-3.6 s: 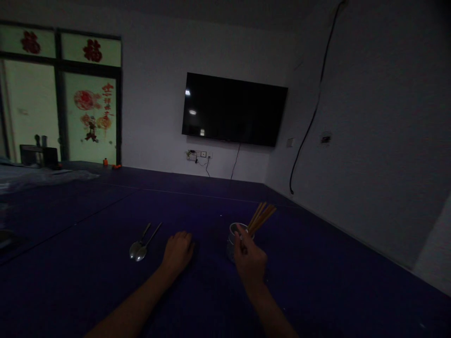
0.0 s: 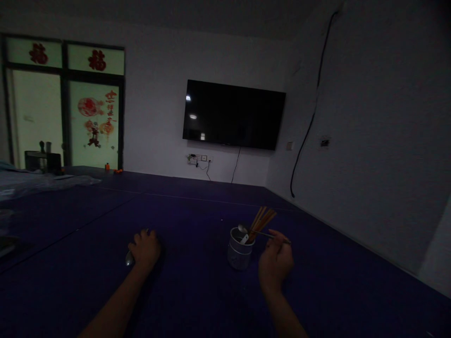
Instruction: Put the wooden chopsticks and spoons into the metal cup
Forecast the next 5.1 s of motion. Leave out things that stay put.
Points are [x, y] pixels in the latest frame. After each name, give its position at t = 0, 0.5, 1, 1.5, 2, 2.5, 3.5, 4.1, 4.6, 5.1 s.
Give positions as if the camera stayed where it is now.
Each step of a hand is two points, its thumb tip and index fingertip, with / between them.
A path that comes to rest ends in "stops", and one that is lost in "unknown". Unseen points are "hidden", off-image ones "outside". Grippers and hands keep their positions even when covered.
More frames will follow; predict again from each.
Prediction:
metal spoon: [261, 234] [252, 235] [251, 238] hidden hidden hidden hidden hidden hidden hidden
metal spoon: [131, 257] [137, 250] [135, 255] [186, 220] [210, 247] [218, 242] [244, 237] [245, 238] hidden hidden
left hand: [154, 240]/[153, 238] [151, 241]/[154, 239] [149, 241]/[153, 235] [177, 236]/[189, 221] [202, 256]/[214, 248] [206, 252]/[210, 239] [202, 250]/[208, 236] stops
right hand: [281, 237]/[268, 233] [256, 230]/[251, 233] [251, 232]/[253, 229] [228, 253]/[221, 240] [216, 255]/[211, 243] [229, 259]/[221, 245] [246, 234]/[243, 236] [240, 235]/[239, 244] [245, 236]/[255, 229] [231, 243]/[252, 234]

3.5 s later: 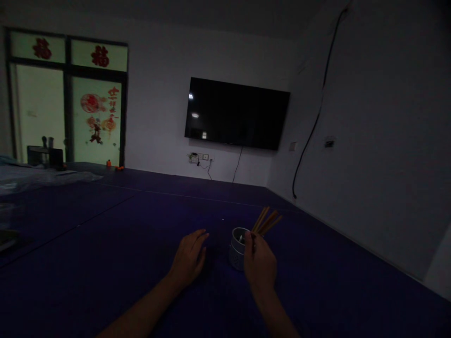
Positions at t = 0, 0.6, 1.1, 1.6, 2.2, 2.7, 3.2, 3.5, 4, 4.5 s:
metal cup: [240, 248] [240, 248] [240, 248] [244, 245] [277, 243] [277, 243] [276, 249] stops
left hand: [203, 249]/[209, 235] [203, 250]/[210, 237] [202, 250]/[209, 238] [203, 250]/[209, 238] [205, 252]/[208, 253] [201, 254]/[210, 249] [202, 265]/[204, 273] [201, 267]/[203, 274] [201, 261]/[208, 261] [210, 271]/[218, 244]
right hand: [249, 234]/[244, 237] [242, 235]/[240, 244] [247, 237]/[257, 229] [232, 243]/[253, 234] [264, 239]/[284, 240] [263, 235]/[307, 242] [217, 265]/[210, 272] [216, 269]/[212, 277] [214, 267]/[209, 274] [213, 264]/[202, 254]

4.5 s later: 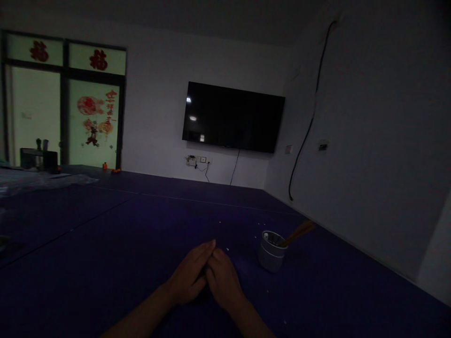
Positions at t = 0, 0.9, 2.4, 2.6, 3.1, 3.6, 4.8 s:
metal cup: [272, 251] [272, 251] [272, 251] [272, 251] [276, 246] [275, 246] [191, 241]
left hand: [207, 275]/[214, 248] [212, 271]/[212, 276] [208, 250]/[209, 262] [206, 250]/[202, 263] [208, 257]/[198, 271] [210, 260]/[200, 275] [199, 249]/[187, 229]
right hand: [210, 268]/[199, 258] [180, 295]/[176, 278] [194, 274]/[194, 265] [223, 246]/[222, 247] [263, 244]/[263, 245] [268, 249]/[263, 241] [214, 264]/[197, 255]

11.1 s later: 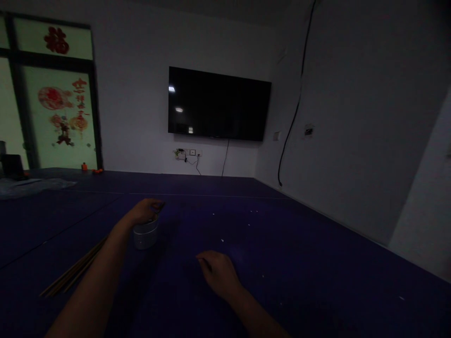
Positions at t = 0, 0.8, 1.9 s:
left hand: [154, 218]/[163, 204] [155, 217]/[156, 215] [149, 203]/[149, 202]

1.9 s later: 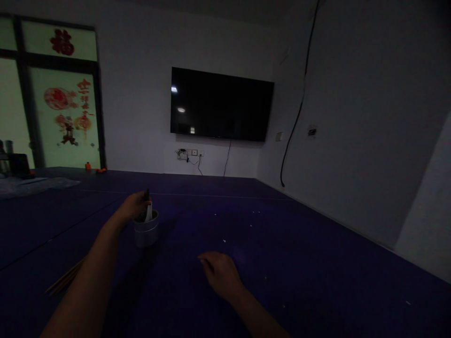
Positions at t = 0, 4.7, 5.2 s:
white ceramic spoon: [149, 212] [122, 249] [122, 249]

